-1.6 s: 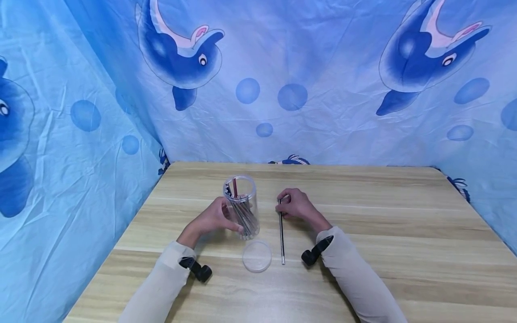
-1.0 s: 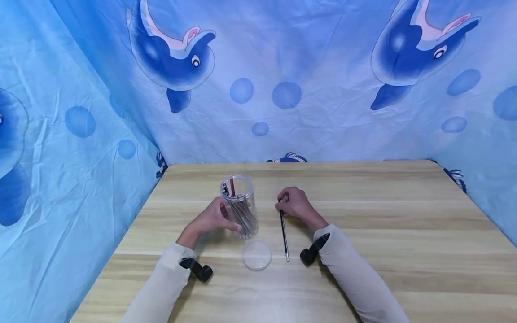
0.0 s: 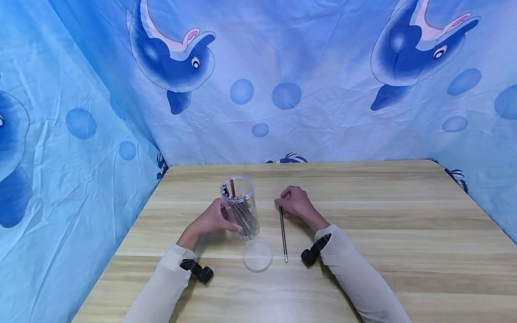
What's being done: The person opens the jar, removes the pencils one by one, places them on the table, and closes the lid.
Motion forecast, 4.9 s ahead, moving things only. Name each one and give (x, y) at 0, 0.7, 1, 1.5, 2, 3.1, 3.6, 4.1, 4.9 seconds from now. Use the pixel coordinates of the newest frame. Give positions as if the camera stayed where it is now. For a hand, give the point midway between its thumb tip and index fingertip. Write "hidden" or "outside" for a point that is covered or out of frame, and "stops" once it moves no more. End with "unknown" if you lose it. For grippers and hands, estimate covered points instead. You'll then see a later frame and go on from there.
black striped pencil: hidden hidden hidden hidden hidden (242, 199) (245, 198) (247, 190) (254, 181)
right hand: (273, 201) (263, 173) (249, 173) (235, 196) (235, 205) (235, 199) (237, 194) (244, 180) (264, 158)

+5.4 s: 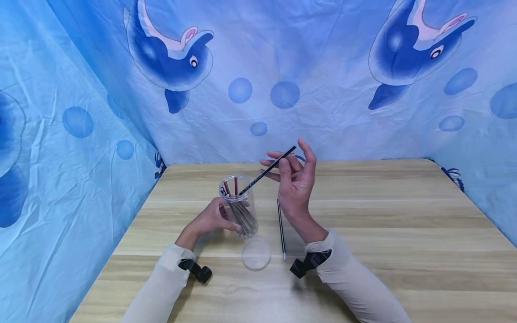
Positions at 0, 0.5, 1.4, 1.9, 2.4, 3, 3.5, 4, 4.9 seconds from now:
black striped pencil: hidden (290, 156) (302, 155) (294, 198) (293, 209) (288, 222) (290, 226) stops
right hand: (287, 150) (312, 140) (312, 129) (279, 161) (276, 178) (280, 192) (282, 201) stops

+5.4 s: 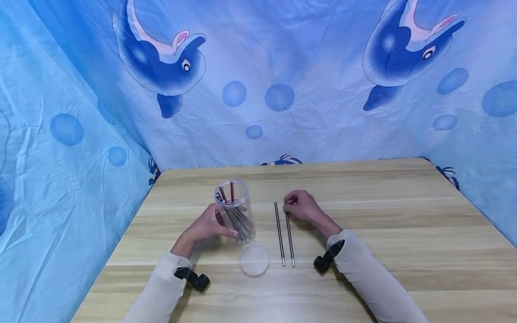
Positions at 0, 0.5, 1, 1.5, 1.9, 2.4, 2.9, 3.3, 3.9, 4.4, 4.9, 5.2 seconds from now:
blue striped pencil: hidden hidden hidden hidden hidden hidden hidden (232, 204) (234, 204) (237, 196) (240, 193) (243, 188)
right hand: (280, 205) (273, 190) (246, 194) (238, 193) (225, 203) (223, 210) (224, 207) (224, 205) (225, 196) (230, 189) (239, 177) (251, 167)

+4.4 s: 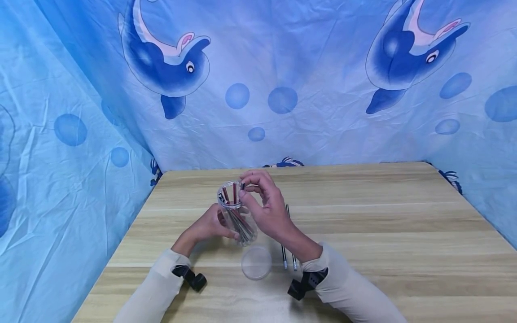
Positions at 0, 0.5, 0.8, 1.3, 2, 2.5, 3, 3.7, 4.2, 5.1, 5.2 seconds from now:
blue striped pencil: (242, 197) (245, 193) (250, 187) hidden (310, 156) (322, 155) (310, 181) (312, 219) (308, 224) (305, 232) (304, 232)
right hand: (235, 191) (244, 179) (255, 169) (284, 159) (336, 138) (343, 129) (314, 148) (294, 190) (297, 197) (293, 208) (293, 209)

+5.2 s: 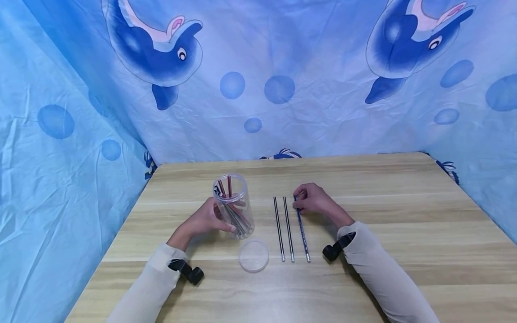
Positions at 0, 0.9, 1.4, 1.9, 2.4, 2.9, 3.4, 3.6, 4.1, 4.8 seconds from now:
right hand: (290, 202) (288, 203) (290, 200) (293, 188) (270, 181) (216, 210) (216, 209) (216, 209) (212, 205) (216, 198)

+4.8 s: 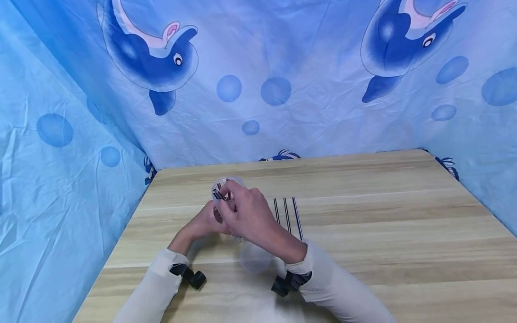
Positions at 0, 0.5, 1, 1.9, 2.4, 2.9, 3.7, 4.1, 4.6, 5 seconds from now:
blue striped pencil: (223, 195) (220, 192) (227, 192) (240, 180) (250, 173) (278, 160) (284, 217) (303, 217) (310, 219) (311, 222)
right hand: (215, 201) (209, 192) (216, 178) (246, 156) (267, 147) (307, 137) (262, 184) (283, 184) (296, 189) (298, 195)

